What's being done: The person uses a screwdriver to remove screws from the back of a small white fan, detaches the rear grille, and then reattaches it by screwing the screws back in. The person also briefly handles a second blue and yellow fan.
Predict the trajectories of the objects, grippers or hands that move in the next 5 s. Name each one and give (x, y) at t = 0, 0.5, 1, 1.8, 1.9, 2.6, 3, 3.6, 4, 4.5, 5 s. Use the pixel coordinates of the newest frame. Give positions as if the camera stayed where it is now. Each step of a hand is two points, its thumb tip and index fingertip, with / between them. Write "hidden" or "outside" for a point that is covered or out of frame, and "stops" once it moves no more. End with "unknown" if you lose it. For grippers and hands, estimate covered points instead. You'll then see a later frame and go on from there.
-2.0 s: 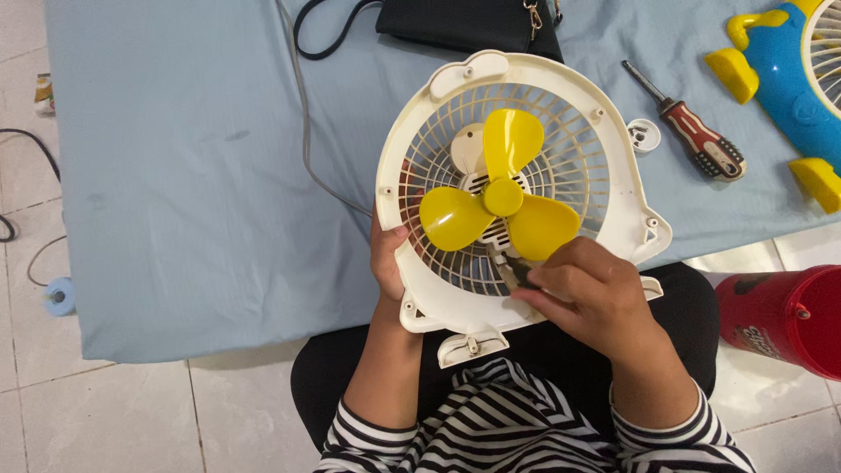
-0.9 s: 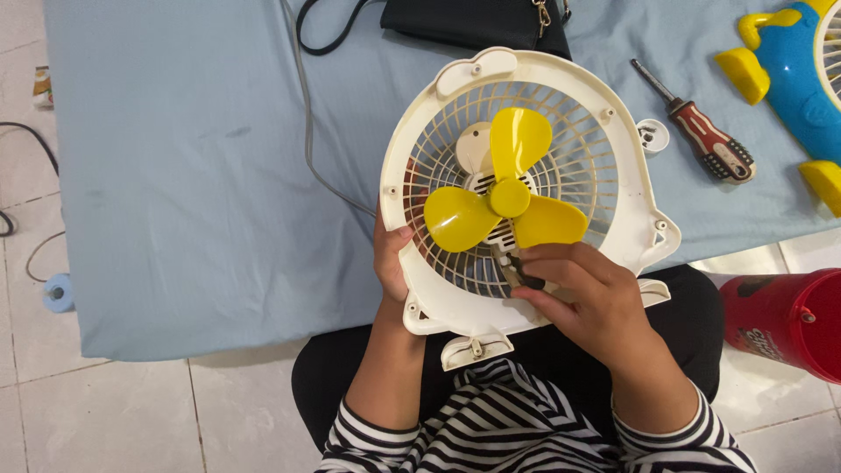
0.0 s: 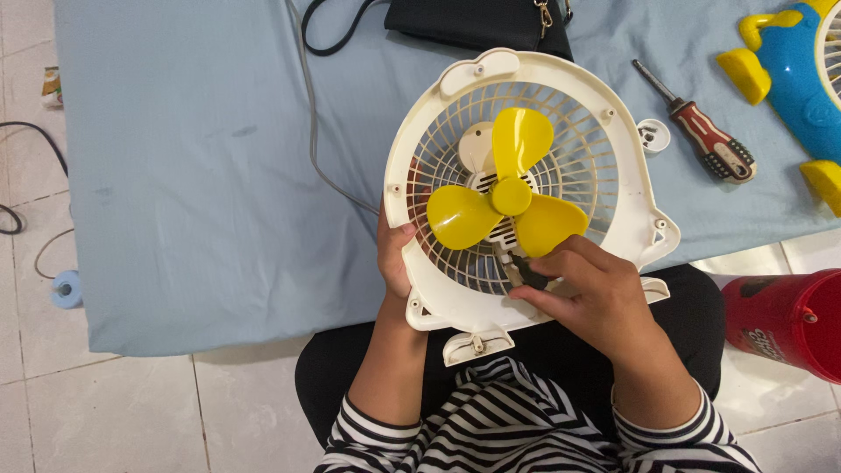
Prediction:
small black screwdriver: (530, 272) (558, 265) (537, 262) (532, 261) (529, 261) (531, 265) (527, 268) (526, 270) (530, 273) (527, 280) (522, 272)
right hand: (518, 298)/(542, 268) (553, 274)/(588, 263) (536, 277)/(549, 262) (524, 276)/(536, 250) (520, 278)/(534, 253) (538, 300)/(527, 277) (530, 297)/(532, 277) (538, 306)/(524, 281) (540, 293)/(543, 269) (523, 292)/(544, 278) (543, 310)/(515, 270)

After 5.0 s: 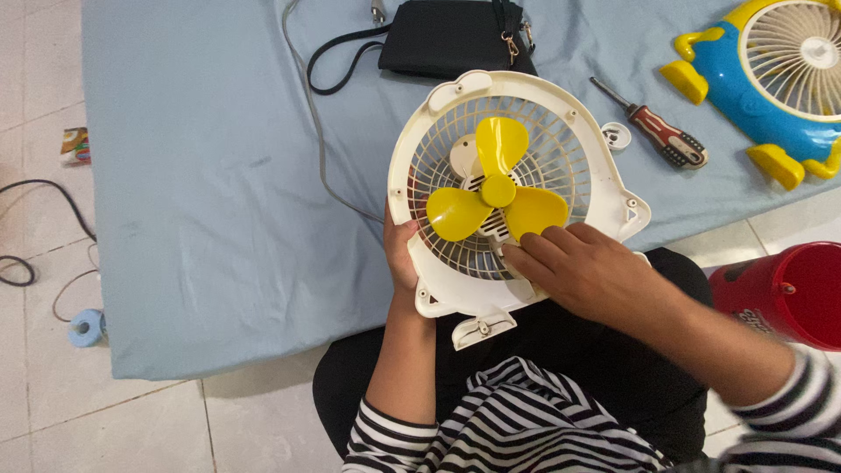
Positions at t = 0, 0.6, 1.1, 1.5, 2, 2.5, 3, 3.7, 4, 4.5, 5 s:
white fan with yellow blades: (503, 196) (499, 198) (499, 197) (502, 190) (518, 186) (518, 186) (518, 186) (512, 191) stops
small black screwdriver: (515, 248) (509, 253) (512, 253) (538, 245) (576, 252) (567, 260) (615, 234) (550, 251) (534, 251) (530, 251) (524, 246)
left hand: (411, 220)/(417, 179) (409, 224)/(411, 177) (411, 225)/(413, 178) (411, 222)/(415, 178) (527, 295)/(507, 249) (530, 279)/(514, 262) (438, 252)/(429, 247) (485, 264)/(481, 233) (482, 262)/(477, 234) stops
right hand: (538, 280)/(509, 246) (542, 272)/(518, 251) (511, 270)/(541, 264) (544, 262)/(557, 246) (592, 259)/(591, 238) (583, 266)/(584, 247) (625, 237)/(638, 223) (561, 262)/(558, 240) (548, 267)/(540, 244) (545, 264)/(534, 244) (541, 275)/(518, 244)

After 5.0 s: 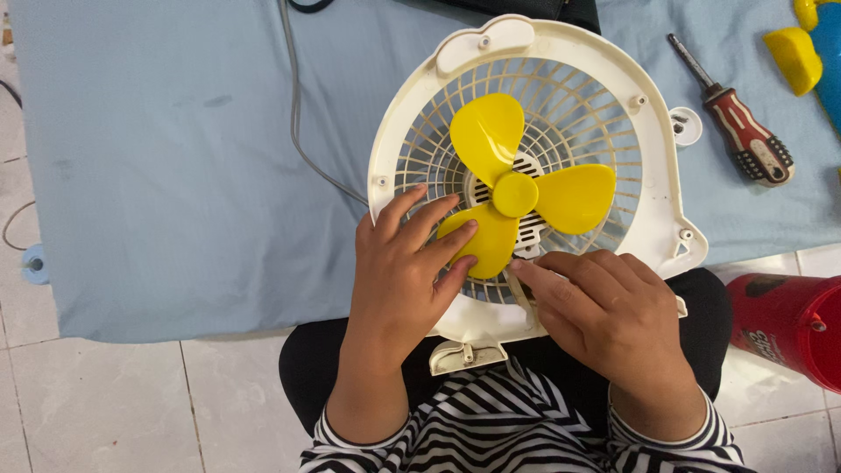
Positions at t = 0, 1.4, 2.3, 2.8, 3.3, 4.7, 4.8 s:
white fan with yellow blades: (522, 188) (518, 198) (505, 213) stops
small black screwdriver: (526, 263) (517, 273) (519, 287) (528, 281) (512, 286) stops
right hand: (539, 299)/(519, 262) (537, 304)/(513, 281) (504, 298)/(520, 272) (502, 279)/(540, 279) (512, 300)/(514, 276) (538, 310)/(515, 294) (539, 304)/(525, 288)

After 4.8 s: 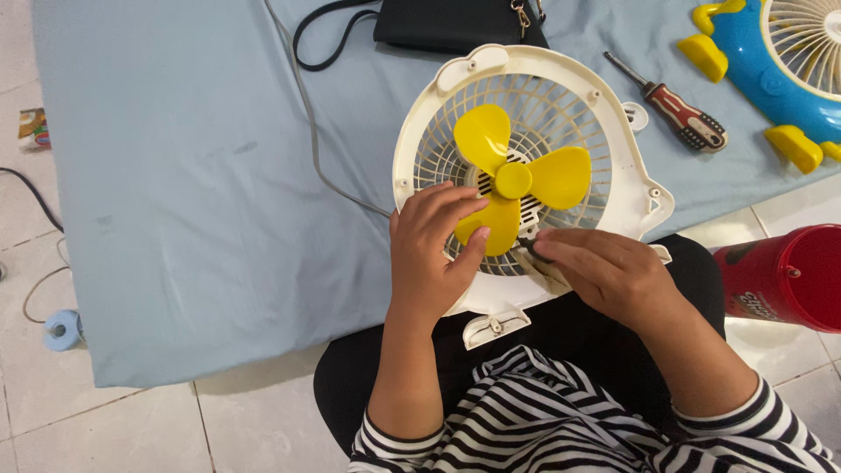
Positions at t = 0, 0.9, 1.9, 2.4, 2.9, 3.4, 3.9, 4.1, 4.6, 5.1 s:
small black screwdriver: (535, 248) (538, 254) (600, 264) (569, 259) (554, 257) (537, 253) (531, 249) (526, 250) stops
left hand: (486, 233)/(483, 204) (488, 233)/(485, 205) (534, 290)/(533, 260) (470, 248)/(464, 228) (472, 248)/(458, 224) (471, 243)/(455, 221) (449, 221)/(445, 212) (444, 219)/(442, 209) stops
right hand: (556, 260)/(542, 242) (543, 273)/(552, 246) (645, 256)/(637, 239) (575, 271)/(586, 245) (562, 273)/(565, 245) (544, 279)/(542, 256) (565, 284)/(534, 253) (573, 284)/(527, 248) (558, 278)/(530, 253) (562, 278)/(534, 248)

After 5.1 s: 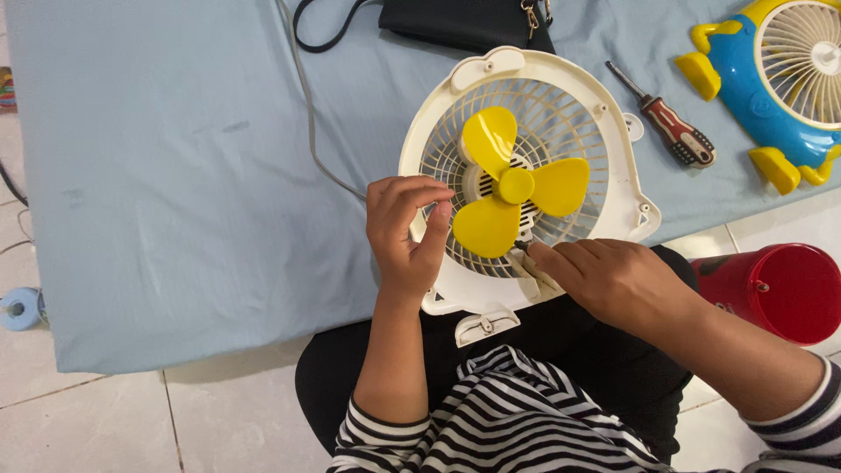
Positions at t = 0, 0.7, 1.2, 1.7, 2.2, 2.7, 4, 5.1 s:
white fan with yellow blades: (519, 184) (522, 187) (530, 188) (536, 186) stops
small black screwdriver: (527, 247) (533, 250) (578, 257) (572, 243) (568, 237) (556, 239) (564, 250) (598, 287)
left hand: (451, 199)/(448, 195) (452, 201)/(450, 199) (447, 204)/(450, 201) (454, 210)/(454, 205) (461, 210)/(458, 207) (465, 214)/(461, 209) (459, 211)/(457, 204) (550, 304)/(538, 274)
right hand: (563, 275)/(539, 243) (539, 272)/(548, 250) (617, 283)/(599, 253) (616, 273)/(585, 240) (595, 276)/(560, 241) (596, 273)/(560, 236) (575, 272)/(580, 247) (626, 292)/(617, 272)

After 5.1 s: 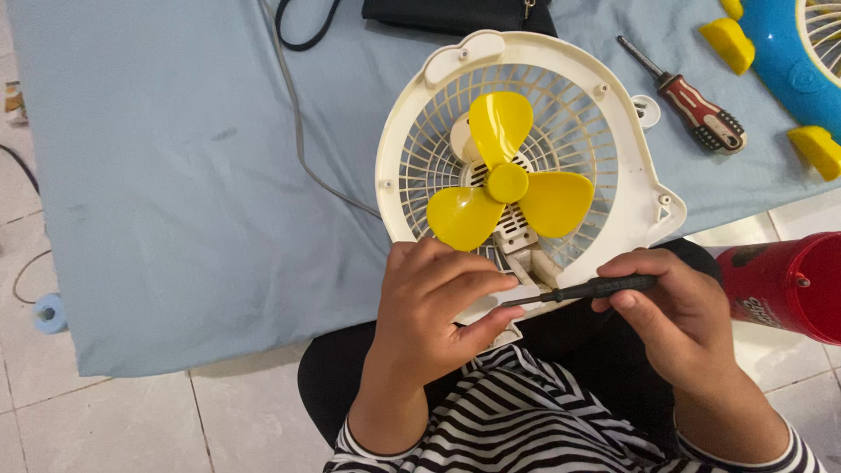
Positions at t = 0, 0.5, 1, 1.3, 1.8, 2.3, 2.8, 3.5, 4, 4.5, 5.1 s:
white fan with yellow blades: (513, 181) (513, 181) (512, 181) (509, 182) (509, 185) (508, 188) (506, 191) (515, 195) (522, 214) (530, 230) (521, 242)
small black screwdriver: (587, 289) (592, 289) (555, 254) (532, 249) (519, 250) (520, 251) (515, 256) (520, 256) (531, 281) (658, 286) (667, 189)
left hand: (525, 313)/(509, 281) (516, 309)/(511, 294) (411, 207)/(403, 198) (417, 205)/(404, 193) (422, 205)/(408, 193) (426, 208)/(411, 198) (428, 209)/(414, 198) (431, 209)/(417, 200) (481, 285)/(452, 244) (448, 248)/(449, 221) (526, 315)/(515, 274)
right hand: (618, 295)/(608, 273) (617, 297)/(612, 276) (562, 268)/(565, 246) (547, 273)/(543, 247) (551, 288)/(512, 249) (555, 294)/(522, 256) (547, 290)/(522, 258) (512, 271)/(544, 274) (527, 292)/(554, 281) (679, 286)/(665, 257) (670, 204)/(690, 181)

